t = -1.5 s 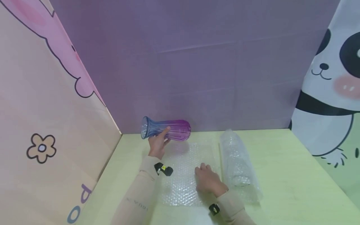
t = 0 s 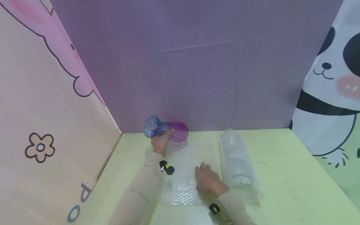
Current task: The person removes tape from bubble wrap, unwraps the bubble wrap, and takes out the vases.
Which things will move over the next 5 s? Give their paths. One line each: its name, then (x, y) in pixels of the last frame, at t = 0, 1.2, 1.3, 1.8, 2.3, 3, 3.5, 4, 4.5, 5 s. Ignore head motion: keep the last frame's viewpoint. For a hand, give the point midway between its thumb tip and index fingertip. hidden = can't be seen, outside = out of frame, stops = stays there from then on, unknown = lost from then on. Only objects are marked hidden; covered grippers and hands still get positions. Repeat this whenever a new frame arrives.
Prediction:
blue and purple glass vase: (167, 129) (168, 131) (168, 130) (169, 129) (171, 127) (174, 126) (176, 125) (178, 124) (183, 123) (183, 123)
left hand: (167, 128) (169, 131) (169, 131) (171, 129) (173, 129) (176, 128) (177, 126) (179, 123) (183, 121) (184, 122)

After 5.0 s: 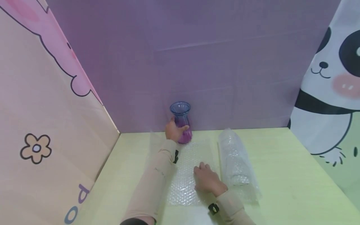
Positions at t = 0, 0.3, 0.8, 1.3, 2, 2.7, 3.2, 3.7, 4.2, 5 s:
left hand: (182, 121) (182, 121) (177, 133) (182, 162) (186, 169) stops
right hand: (197, 181) (198, 181) (197, 181) (197, 181) (197, 182) (196, 181) (200, 167) (233, 148) (242, 156) (241, 159)

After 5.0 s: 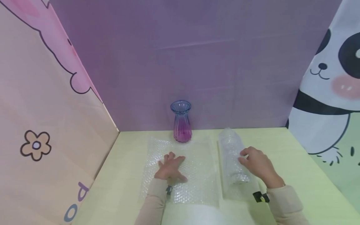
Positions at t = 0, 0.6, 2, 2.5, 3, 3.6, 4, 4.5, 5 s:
left hand: (186, 168) (187, 167) (236, 176) (235, 176) unknown

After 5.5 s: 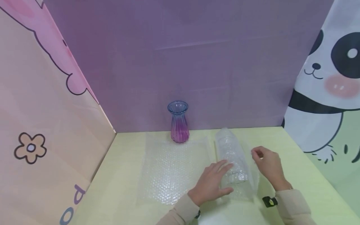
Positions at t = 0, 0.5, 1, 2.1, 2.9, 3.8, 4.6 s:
bubble wrap sheet: (237, 164) (240, 165) (244, 167) (248, 168) (250, 168) (247, 167) (246, 168)
clear glass vase: (233, 161) (233, 161) (233, 161) (238, 163) stops
right hand: (253, 152) (267, 157) (275, 161) (284, 168) (287, 167) (261, 171) (261, 173)

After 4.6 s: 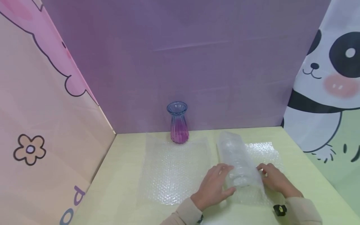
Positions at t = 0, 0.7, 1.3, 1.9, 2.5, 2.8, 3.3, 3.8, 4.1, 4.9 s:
bubble wrap sheet: (245, 168) (244, 168) (242, 168) (241, 168) (237, 166) (235, 166) (230, 168) (226, 168) (224, 169) (221, 169)
left hand: (235, 177) (234, 174) (227, 168) (223, 170) (216, 167) (213, 167) (204, 161) (195, 156) (188, 153) (176, 159)

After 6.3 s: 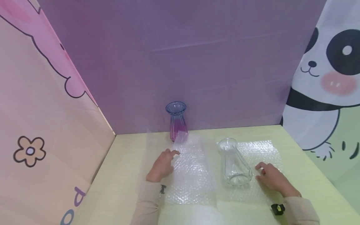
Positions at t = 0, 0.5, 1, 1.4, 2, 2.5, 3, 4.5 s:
left hand: (176, 160) (185, 165) (188, 168) (191, 165) stops
right hand: (257, 172) (257, 171) (257, 172) (257, 172) (257, 171) (257, 172) (253, 161) (234, 157)

